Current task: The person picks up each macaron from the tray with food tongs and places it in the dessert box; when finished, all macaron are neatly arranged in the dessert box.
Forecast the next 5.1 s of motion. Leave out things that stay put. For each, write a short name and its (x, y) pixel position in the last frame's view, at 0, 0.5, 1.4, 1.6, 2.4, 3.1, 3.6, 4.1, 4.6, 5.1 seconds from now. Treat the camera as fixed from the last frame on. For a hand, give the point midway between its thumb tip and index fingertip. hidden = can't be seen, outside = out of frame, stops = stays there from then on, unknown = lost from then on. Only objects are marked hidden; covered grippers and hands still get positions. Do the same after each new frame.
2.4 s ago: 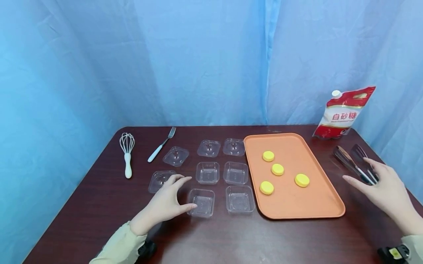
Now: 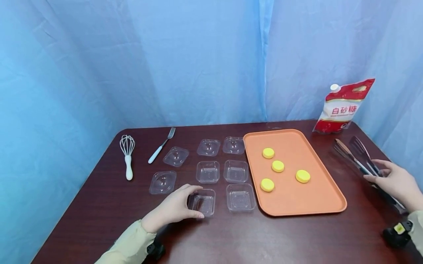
metal food tongs: (372, 174) (369, 172) (347, 167) (343, 168) (317, 184) (316, 195) (317, 194) (317, 192) (317, 191) (317, 187)
right hand: (373, 168) (367, 168) (343, 168) (340, 170) (318, 186) (311, 194) (313, 194) (314, 191) (314, 189) (314, 186)

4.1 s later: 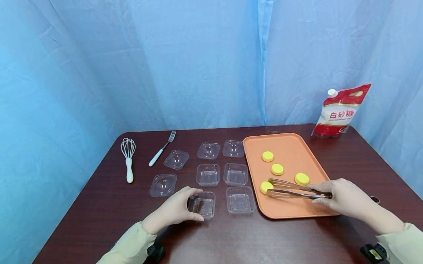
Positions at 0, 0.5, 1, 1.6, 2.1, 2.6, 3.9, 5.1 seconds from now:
metal food tongs: (315, 193) (314, 192) (314, 188) (305, 190) (303, 190) (303, 187) (273, 188) (243, 199)
yellow macaron: (266, 188) (266, 187) (261, 185) (262, 188) (262, 188) (261, 184) (231, 188) (204, 204)
right hand: (312, 194) (312, 192) (313, 188) (303, 192) (301, 191) (302, 188) (270, 188) (242, 197)

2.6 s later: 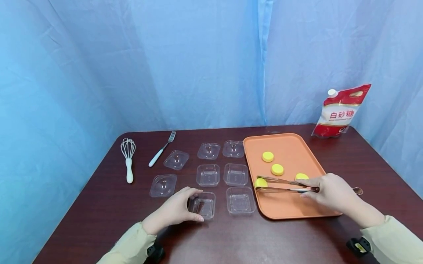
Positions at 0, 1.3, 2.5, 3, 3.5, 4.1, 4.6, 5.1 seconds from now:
metal food tongs: (303, 187) (273, 188) (243, 200) stops
yellow macaron: (261, 184) (231, 188) (204, 205) (201, 206) (198, 203) (199, 203) (199, 207) (201, 208)
right hand: (302, 188) (270, 188) (242, 198) (242, 199) (243, 198) (240, 197) (242, 197) (244, 198)

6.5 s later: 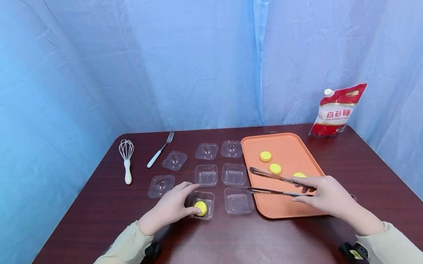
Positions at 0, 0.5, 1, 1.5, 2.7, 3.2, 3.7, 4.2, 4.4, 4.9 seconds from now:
metal food tongs: (297, 188) (326, 189) (340, 188) (342, 189) (341, 189) (340, 189) (336, 187) (334, 186) (332, 185) (324, 185)
yellow macaron: (299, 177) (299, 177) (299, 177) (299, 177) (299, 177) (297, 179) (294, 178) (290, 176) (289, 176) (280, 176)
left hand: (204, 197) (212, 190) (227, 189) (237, 193) (240, 199) stops
right hand: (293, 190) (320, 190) (336, 189) (338, 190) (337, 191) (337, 191) (333, 189) (331, 187) (330, 186) (323, 186)

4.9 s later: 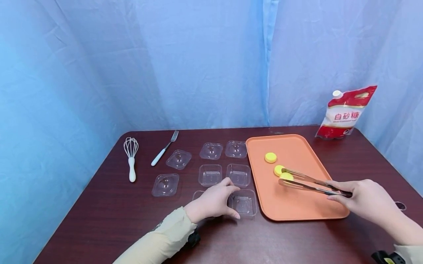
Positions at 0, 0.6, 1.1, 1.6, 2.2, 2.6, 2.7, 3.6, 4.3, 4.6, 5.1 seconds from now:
metal food tongs: (331, 188) (322, 190) (311, 190) (302, 193) (291, 197) (286, 198) (284, 199) (280, 199) (281, 199) (284, 200) (297, 196)
yellow macaron: (286, 178) (276, 181) (264, 184) (256, 189) (247, 195) (244, 198) (243, 199) (240, 201) stops
right hand: (329, 189) (319, 192) (306, 192) (298, 195) (287, 198) (282, 199) (280, 199) (278, 199) (280, 199) (281, 199) (293, 197)

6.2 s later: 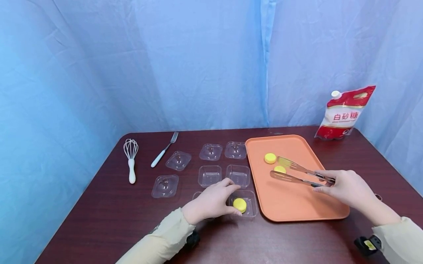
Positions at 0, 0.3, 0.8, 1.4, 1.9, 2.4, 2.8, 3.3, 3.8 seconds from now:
left hand: (244, 199) (241, 193) (226, 182) (211, 173) (209, 170) (212, 174) stops

